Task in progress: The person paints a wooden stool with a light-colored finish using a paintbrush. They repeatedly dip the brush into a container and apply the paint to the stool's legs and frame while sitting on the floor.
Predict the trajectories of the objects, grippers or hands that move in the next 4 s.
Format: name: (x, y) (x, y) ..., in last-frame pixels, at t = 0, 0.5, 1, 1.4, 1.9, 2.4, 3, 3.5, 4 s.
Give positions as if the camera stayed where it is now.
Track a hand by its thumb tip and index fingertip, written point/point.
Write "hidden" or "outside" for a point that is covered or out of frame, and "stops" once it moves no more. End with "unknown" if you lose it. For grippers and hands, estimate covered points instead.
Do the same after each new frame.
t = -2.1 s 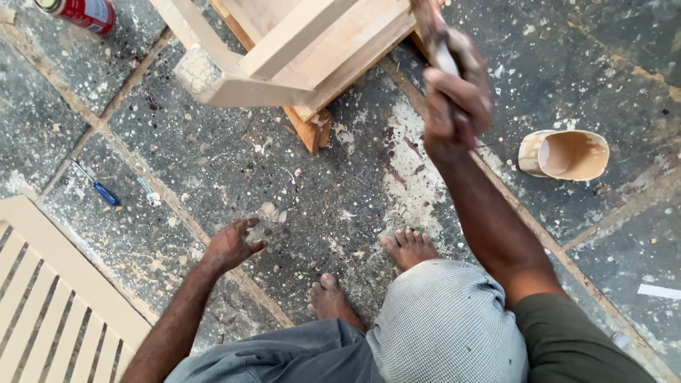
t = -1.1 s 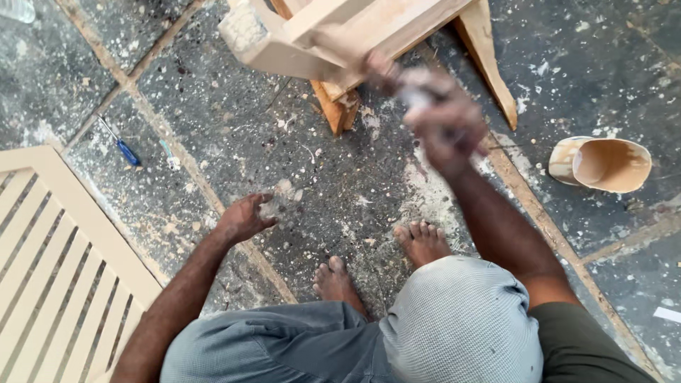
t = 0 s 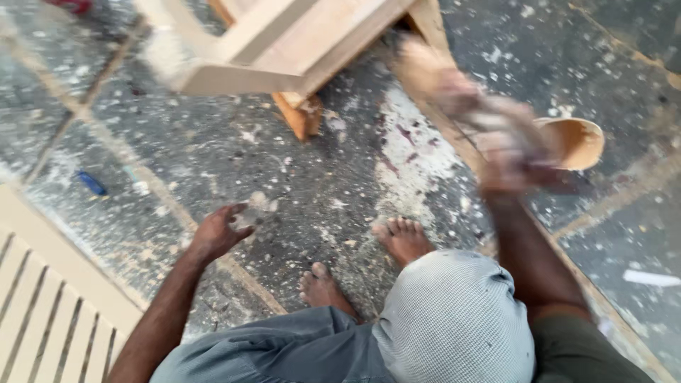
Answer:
paintbrush with dark red handle: (484, 115) (597, 158) (636, 178) (675, 161) outside outside outside outside outside
left hand: (254, 231)/(243, 210) (260, 223)/(248, 204) (278, 242)/(268, 223) (267, 201)/(255, 176) (232, 127)/(213, 107) (239, 103)/(218, 89) stops
right hand: (499, 136)/(505, 125) (594, 155)/(600, 151) (666, 178)/(676, 176) outside outside outside outside outside outside

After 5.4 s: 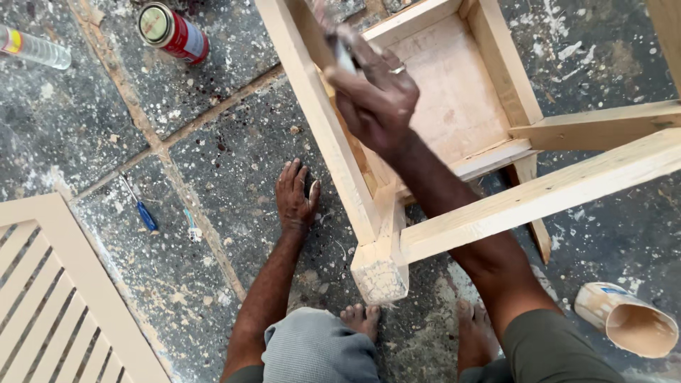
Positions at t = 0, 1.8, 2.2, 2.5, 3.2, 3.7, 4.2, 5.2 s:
paintbrush with dark red handle: (343, 53) hidden (464, 40) (626, 5) (545, 13) (488, 18) (430, 8) (372, 56)

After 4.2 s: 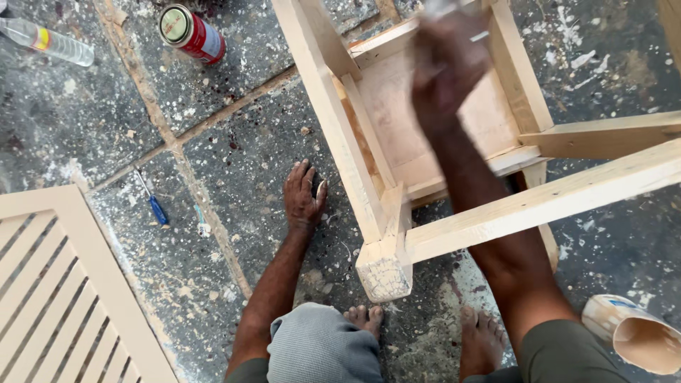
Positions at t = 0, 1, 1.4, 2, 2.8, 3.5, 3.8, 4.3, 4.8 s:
paintbrush with dark red handle: (442, 16) (383, 61) (442, 47) (447, 27) (386, 46) (389, 90) (350, 77) (352, 97) (348, 90)
right hand: (439, 28)/(436, 25) (385, 69)/(384, 68) (394, 20)/(396, 25) (401, 14)/(400, 27) (387, 64)/(386, 63) (390, 105)/(384, 100) (350, 112)/(354, 107) (358, 128)/(352, 121) (345, 117)/(344, 109)

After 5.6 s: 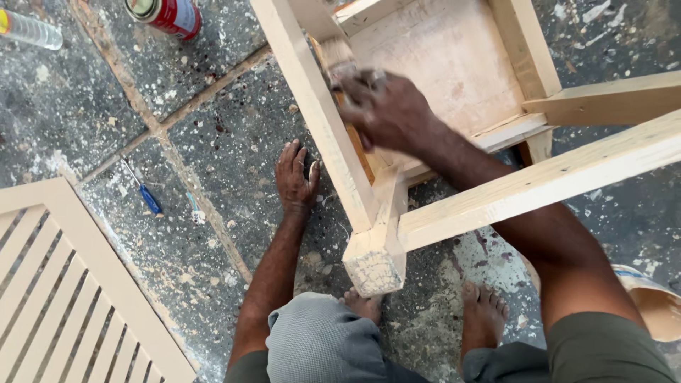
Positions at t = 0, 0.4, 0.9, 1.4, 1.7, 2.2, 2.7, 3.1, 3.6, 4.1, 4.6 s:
paintbrush with dark red handle: (347, 80) (343, 66) (346, 73) (348, 61) (361, 77) (345, 60) (339, 42) (363, 81) (337, 48) (330, 60) (333, 50)
right hand: (348, 121)/(343, 101) (348, 100)/(350, 97) (345, 95)/(351, 98) (353, 89)/(355, 87) (363, 100)/(362, 100) (351, 87)/(353, 88) (342, 75)/(346, 73) (365, 107)/(364, 104) (342, 73)/(343, 76) (341, 94)/(340, 92) (345, 92)/(347, 90)

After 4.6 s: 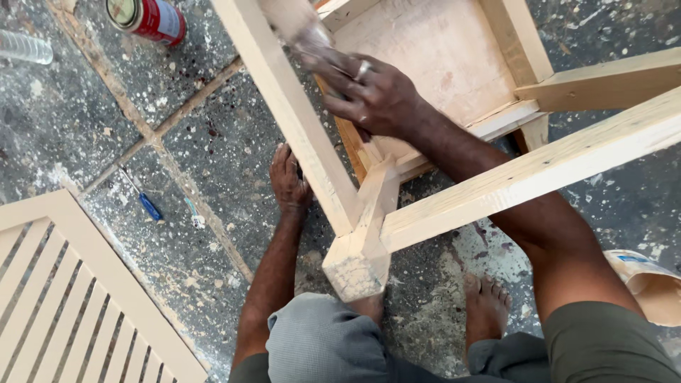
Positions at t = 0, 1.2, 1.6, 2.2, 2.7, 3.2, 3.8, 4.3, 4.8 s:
paintbrush with dark red handle: (317, 51) outside outside outside (575, 205) (549, 46) outside outside outside
left hand: (312, 163)/(297, 148) (302, 180)/(293, 169) (303, 193)/(295, 183) (309, 189)/(299, 178) (307, 191)/(295, 178) (286, 176)/(268, 160) stops
right hand: (332, 92)/(334, 90) outside outside outside (620, 235)/(613, 211) (532, 56)/(544, 40) outside outside outside

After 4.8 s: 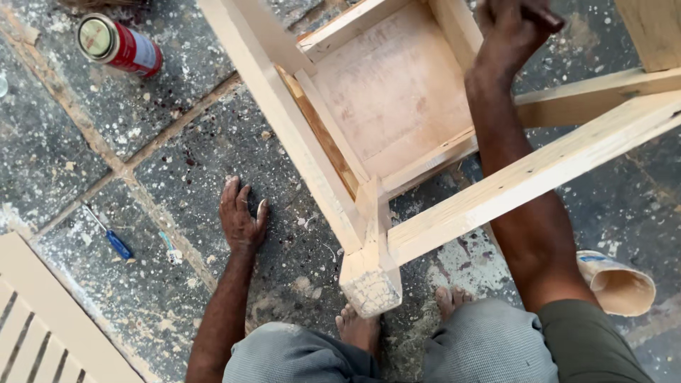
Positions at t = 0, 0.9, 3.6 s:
paintbrush with dark red handle: (529, 9) hidden (415, 4)
right hand: (509, 1)/outside (302, 142)/(296, 136) outside

